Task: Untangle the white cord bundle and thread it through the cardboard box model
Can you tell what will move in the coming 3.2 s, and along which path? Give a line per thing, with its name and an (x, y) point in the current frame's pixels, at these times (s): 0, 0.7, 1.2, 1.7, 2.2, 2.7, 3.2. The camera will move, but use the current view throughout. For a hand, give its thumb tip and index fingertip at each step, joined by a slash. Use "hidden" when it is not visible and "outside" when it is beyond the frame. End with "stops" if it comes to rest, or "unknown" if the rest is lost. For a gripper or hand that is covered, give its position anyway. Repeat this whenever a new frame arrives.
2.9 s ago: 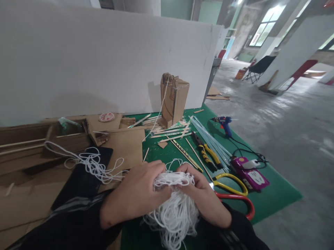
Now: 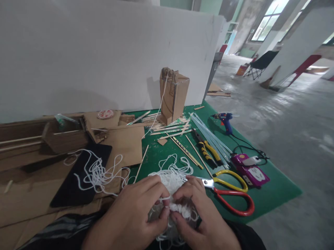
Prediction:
tangled white cord bundle: (171, 198) (166, 188) (165, 186) (167, 186) (164, 186) (161, 189) (161, 194)
left hand: (161, 206)/(165, 210) (155, 171)/(154, 173) (156, 169)/(155, 175) (159, 170)/(156, 168) (153, 164)/(145, 175) (143, 155)/(133, 164) (117, 132)/(110, 137)
right hand: (178, 212)/(177, 205) (186, 185)/(180, 188) (178, 181)/(176, 179) (182, 177)/(175, 177) (181, 184)/(178, 186) (169, 187)/(168, 185) (172, 197)/(167, 190)

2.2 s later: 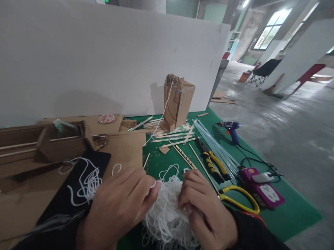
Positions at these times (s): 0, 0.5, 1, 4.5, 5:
tangled white cord bundle: (168, 212) (165, 216) (164, 220) hidden (299, 230)
left hand: (156, 182)/(147, 195) (144, 172)/(134, 183) (118, 143)/(109, 149) (177, 246)/(176, 185) (117, 148)/(107, 178)
right hand: (187, 209)/(185, 213) (173, 210)/(172, 209) (176, 222)/(171, 213) unknown

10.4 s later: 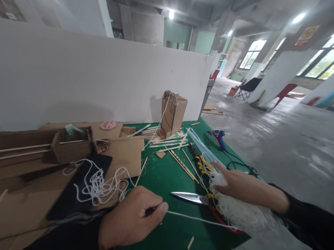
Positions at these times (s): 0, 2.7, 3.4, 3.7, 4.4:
tangled white cord bundle: (241, 205) (188, 115) stops
left hand: (165, 204)/(147, 218) (170, 218)/(172, 209) (155, 205)/(160, 209) (156, 195)/(158, 206) (165, 212)/(151, 224)
right hand: (218, 186)/(211, 166) (187, 105)/(188, 105) (171, 185)/(172, 191) (185, 141)/(191, 147) (218, 110)/(219, 113)

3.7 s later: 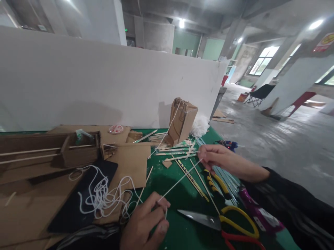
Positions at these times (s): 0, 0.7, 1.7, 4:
left hand: (163, 217)/(165, 229) (173, 239)/outside (169, 242)/(175, 241) (177, 247)/(172, 238)
right hand: (199, 157)/(205, 164) (237, 123)/(238, 126) (200, 103)/(196, 98) (171, 118)/(169, 118)

